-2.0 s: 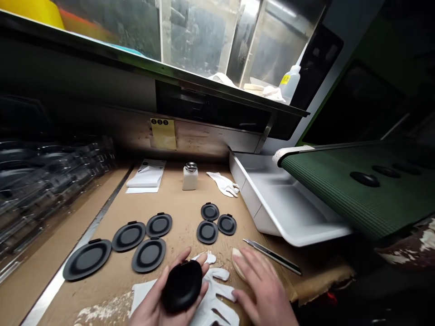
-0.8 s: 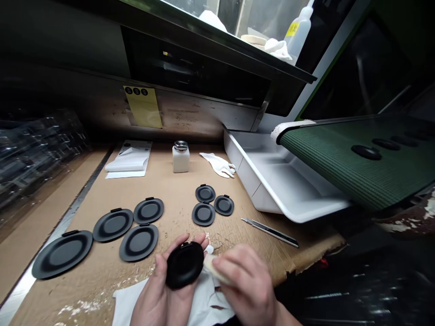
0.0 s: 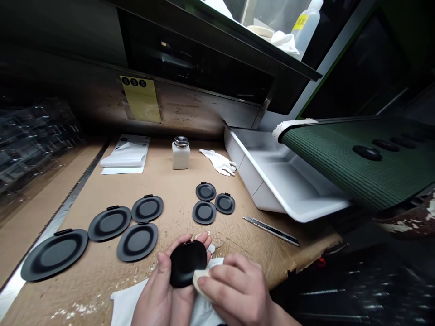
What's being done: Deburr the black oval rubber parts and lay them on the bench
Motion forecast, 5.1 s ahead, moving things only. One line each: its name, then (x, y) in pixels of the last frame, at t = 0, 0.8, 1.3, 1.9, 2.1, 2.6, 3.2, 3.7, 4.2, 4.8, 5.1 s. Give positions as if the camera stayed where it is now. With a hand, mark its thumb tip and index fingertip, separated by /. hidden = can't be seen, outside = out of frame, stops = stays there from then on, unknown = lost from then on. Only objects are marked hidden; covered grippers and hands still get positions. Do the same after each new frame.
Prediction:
black oval rubber part: (188, 264) (190, 263) (188, 267) (188, 268) (188, 267) (187, 270) (178, 263) (182, 254) (184, 263) (189, 268) (187, 271)
cream half-round felt pad: (200, 281) (207, 257) (244, 228) (247, 227) (226, 267) (240, 255) (180, 295) (179, 281) (194, 279) (224, 303) (222, 255)
left hand: (164, 249)/(186, 238) (173, 248)/(191, 237) (161, 248)/(191, 239) (156, 252)/(192, 240) (160, 254)/(190, 242) (160, 252)/(193, 241) (167, 252)/(190, 240) (174, 249)/(193, 239) (172, 249)/(193, 240) (173, 251)/(191, 242) (162, 253)/(190, 241)
right hand: (213, 296)/(200, 285) (215, 264)/(201, 254) (245, 229)/(240, 219) (246, 231)/(242, 220) (233, 263)/(227, 249) (248, 256)/(240, 237) (201, 281)/(189, 278) (202, 278)/(190, 274) (210, 276)/(195, 269) (234, 286)/(226, 283) (225, 260)/(230, 230)

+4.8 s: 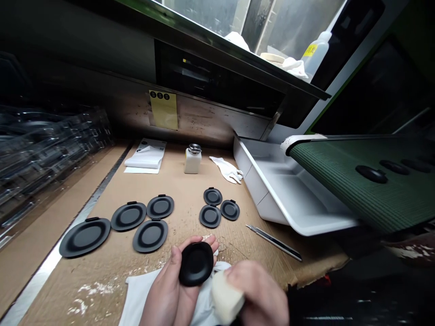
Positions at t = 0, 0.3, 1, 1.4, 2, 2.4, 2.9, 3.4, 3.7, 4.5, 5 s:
black oval rubber part: (196, 264) (194, 265) (185, 276) (193, 267) (182, 279) (188, 276) (200, 256) (197, 268) (195, 265) (193, 258) (191, 263)
cream half-round felt pad: (226, 297) (226, 254) (188, 245) (244, 230) (179, 254) (189, 240) (177, 266) (239, 255) (228, 261) (179, 274) (201, 266)
left hand: (183, 246)/(199, 240) (173, 246)/(198, 239) (175, 245)/(198, 236) (167, 246)/(199, 240) (164, 249)/(199, 240) (166, 248)/(197, 238) (167, 249)/(199, 239) (165, 246)/(202, 240) (174, 244)/(200, 239) (180, 245)/(196, 241) (181, 246)/(196, 241)
right hand: (235, 284)/(228, 280) (228, 260)/(235, 232) (186, 266)/(178, 240) (239, 239)/(258, 210) (187, 271)/(182, 241) (189, 264)/(186, 235) (186, 273)/(185, 241) (235, 266)/(241, 239) (230, 268)/(237, 236) (195, 289)/(196, 260) (195, 284)/(196, 254)

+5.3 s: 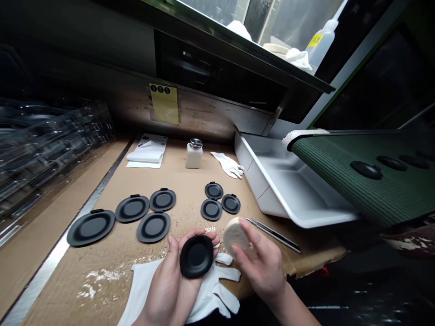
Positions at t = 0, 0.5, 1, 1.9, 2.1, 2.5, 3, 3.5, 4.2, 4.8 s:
black oval rubber part: (196, 256) (198, 249) (195, 260) (197, 260) (198, 256) (199, 256) (197, 257) (193, 257) (195, 255) (209, 267)
cream half-round felt pad: (236, 236) (183, 265) (252, 242) (256, 260) (228, 303) (231, 285) (228, 262) (214, 269) (231, 239) (231, 239)
black oval rubber part: (366, 170) (366, 170) (366, 170) (366, 170) (366, 170) (366, 170) (366, 170) (366, 170) (366, 170) (354, 169)
left hand: (179, 235)/(200, 232) (173, 234)/(206, 231) (170, 236)/(204, 230) (178, 237)/(205, 233) (185, 236)/(205, 232) (185, 236)/(204, 232) (185, 234)/(204, 227) (185, 234)/(202, 229) (180, 237)/(200, 228) (225, 258)/(221, 251)
right hand: (235, 246)/(239, 220) (193, 273)/(187, 245) (250, 249)/(253, 223) (246, 265)/(237, 251) (221, 294)/(208, 279) (218, 274)/(208, 261) (220, 261)/(210, 249) (206, 265)/(194, 262) (261, 234)/(254, 221) (326, 165)/(333, 145)

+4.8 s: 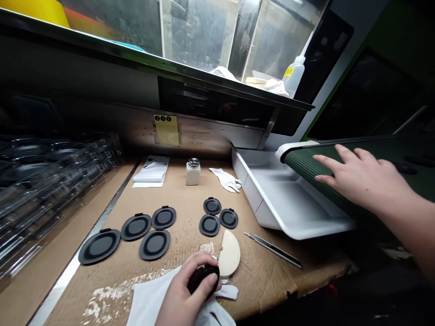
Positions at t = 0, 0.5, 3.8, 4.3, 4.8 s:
black oval rubber part: (203, 280) (137, 205) (178, 304) (179, 304) (141, 254)
metal utility knife: (274, 250) (274, 250) (229, 288) (230, 289) (263, 248)
black oval rubber part: (341, 179) (340, 177) (252, 257) stops
left hand: (217, 270)/(215, 264) (150, 187)/(148, 191) (186, 310)/(186, 266) (188, 307)/(187, 264) (128, 233)/(146, 226)
right hand: (313, 176)/(318, 157) (330, 181)/(328, 169) (246, 288)/(235, 281) (246, 289)/(234, 282) (268, 251)/(262, 251)

